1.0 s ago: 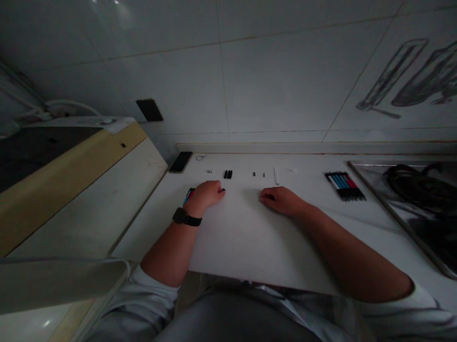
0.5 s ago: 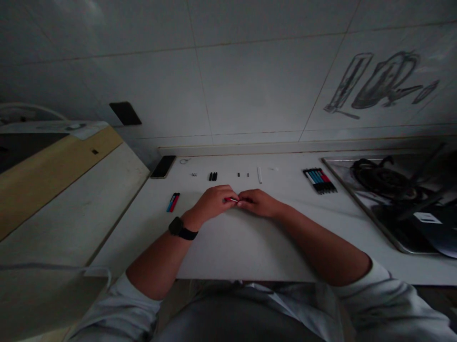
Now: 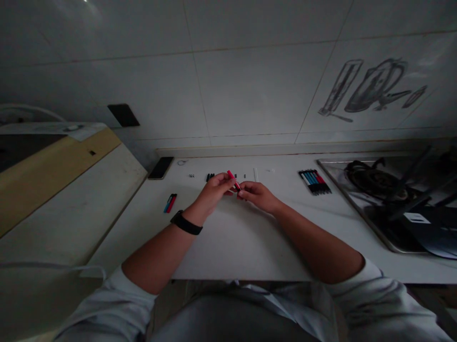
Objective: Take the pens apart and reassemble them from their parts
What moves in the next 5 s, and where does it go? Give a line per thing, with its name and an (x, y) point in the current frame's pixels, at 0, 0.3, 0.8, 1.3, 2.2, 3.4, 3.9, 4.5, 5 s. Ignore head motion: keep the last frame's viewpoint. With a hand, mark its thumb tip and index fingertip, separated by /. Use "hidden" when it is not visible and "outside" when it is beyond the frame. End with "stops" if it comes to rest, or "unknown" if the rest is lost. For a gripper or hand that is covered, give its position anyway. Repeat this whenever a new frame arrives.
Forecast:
red pen barrel: (233, 181) (233, 188) (231, 186) (230, 186) (235, 191) (236, 192) stops
left hand: (236, 180)/(234, 182) (235, 187)/(233, 190) (235, 186)/(231, 187) (233, 184)/(230, 187) (238, 189)/(236, 192) (238, 190)/(237, 192) (238, 191)/(236, 191) (241, 195)/(241, 193) (242, 194)/(241, 192)
right hand: (238, 193)/(238, 196) (235, 200)/(237, 203) (238, 199)/(235, 200) (239, 198)/(236, 199) (276, 174)/(275, 168) (273, 175)/(273, 173) (264, 177)/(263, 176) (247, 185)/(245, 185) (243, 188)/(238, 186)

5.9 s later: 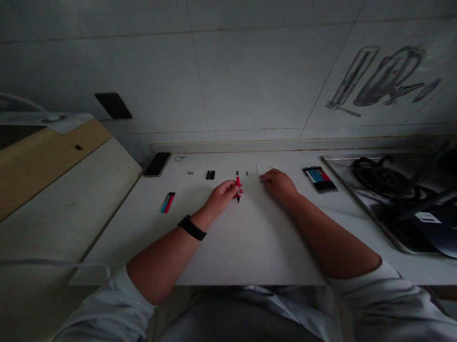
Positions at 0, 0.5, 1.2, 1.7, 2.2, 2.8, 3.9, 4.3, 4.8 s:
red pen barrel: (238, 187) (239, 189) (250, 192) (254, 204) stops
black pen grip section: (214, 175) (214, 175) (214, 175) (214, 175) (214, 175) (214, 175) (240, 183) stops
small metal pen tip: hidden hidden hidden (191, 173) hidden hidden (231, 183) (232, 184) (233, 186)
left hand: (240, 186)/(241, 187) (242, 188)/(241, 190) (240, 191)/(238, 184) (191, 175)/(190, 164) (195, 178)/(197, 175) (204, 168)/(203, 176) (232, 185)/(232, 182) (234, 186)/(233, 184) (233, 183)/(234, 190)
right hand: (267, 181)/(260, 178) (266, 180)/(261, 179) (251, 196)/(245, 194) (259, 205)/(252, 204) (252, 198)/(250, 197) (223, 181)/(215, 174) (243, 184)/(241, 184) (241, 186)/(239, 184) (241, 188)/(239, 187)

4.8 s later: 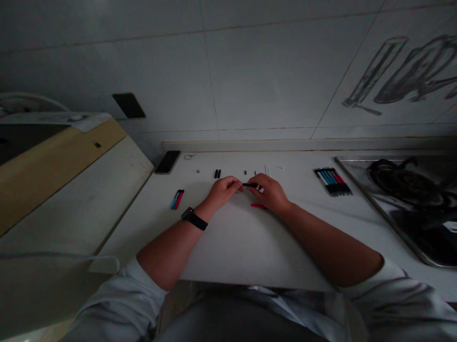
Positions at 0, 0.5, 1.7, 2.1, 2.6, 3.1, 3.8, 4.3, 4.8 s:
black pen grip section: (248, 185) (247, 184) (246, 184) (244, 187) (240, 180) (240, 180) (245, 186) (246, 187) (244, 184)
left hand: (241, 182)/(242, 189) (242, 185)/(242, 184) (240, 184)/(241, 187) (245, 192)/(244, 186) (237, 184)/(239, 183) (237, 184)/(239, 184) (243, 190)/(244, 188) (245, 191)/(246, 189) (243, 188)/(245, 187)
right hand: (249, 188)/(247, 186) (248, 188)/(247, 179) (250, 186)/(248, 186) (249, 188)/(248, 189) (255, 174)/(249, 169) (252, 177)/(249, 178) (254, 182)/(254, 180) (251, 185)/(251, 184) (277, 172)/(272, 168)

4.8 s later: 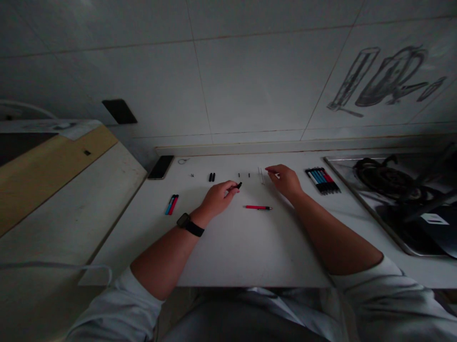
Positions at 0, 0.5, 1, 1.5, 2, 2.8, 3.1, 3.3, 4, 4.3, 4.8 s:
red pen barrel: (258, 207) (258, 207) (258, 207) (258, 207) (258, 207) (258, 207) (258, 207) (258, 207) (262, 179) (262, 179) (255, 188)
thin white pen refill: (263, 176) (263, 176) (260, 179) (257, 183) (254, 187) (248, 192) hidden hidden hidden hidden hidden
right hand: (270, 173)/(265, 170) (267, 186)/(264, 186) (255, 196)/(254, 197) (259, 195)/(257, 197) (255, 186)/(252, 188) (252, 193)/(243, 188) (256, 192)/(246, 175) (256, 188)/(252, 182) (257, 179)/(256, 180) (257, 180)/(255, 180) (252, 188)/(249, 188)

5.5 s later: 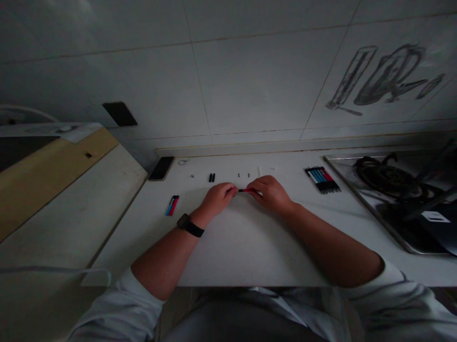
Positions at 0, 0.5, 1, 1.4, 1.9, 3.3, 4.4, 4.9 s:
red pen barrel: (253, 192) (254, 190) (254, 189) (253, 189) (253, 189) (251, 187) (266, 175) (269, 172)
black pen grip section: (241, 191) (241, 190) (239, 189) (239, 189) (240, 190) (238, 187) (262, 190) (266, 188)
right hand: (249, 192)/(247, 191) (249, 190)/(247, 190) (250, 189)/(248, 189) (249, 189)/(248, 189) (250, 189)/(248, 189) (252, 188)/(250, 184) (267, 167)/(270, 162) (270, 165)/(273, 159)

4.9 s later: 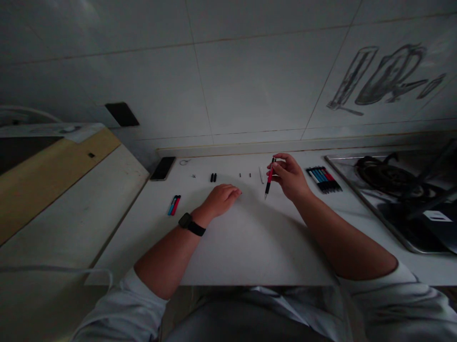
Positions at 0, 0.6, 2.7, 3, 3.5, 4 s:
red pen barrel: (271, 172) (324, 153) (310, 178) stops
black pen grip section: (268, 188) (316, 168) hidden hidden hidden hidden
small metal pen tip: (266, 197) (312, 175) hidden hidden hidden hidden
right hand: (272, 164)/(274, 159) (327, 142)/(333, 135) (309, 181)/(317, 178) stops

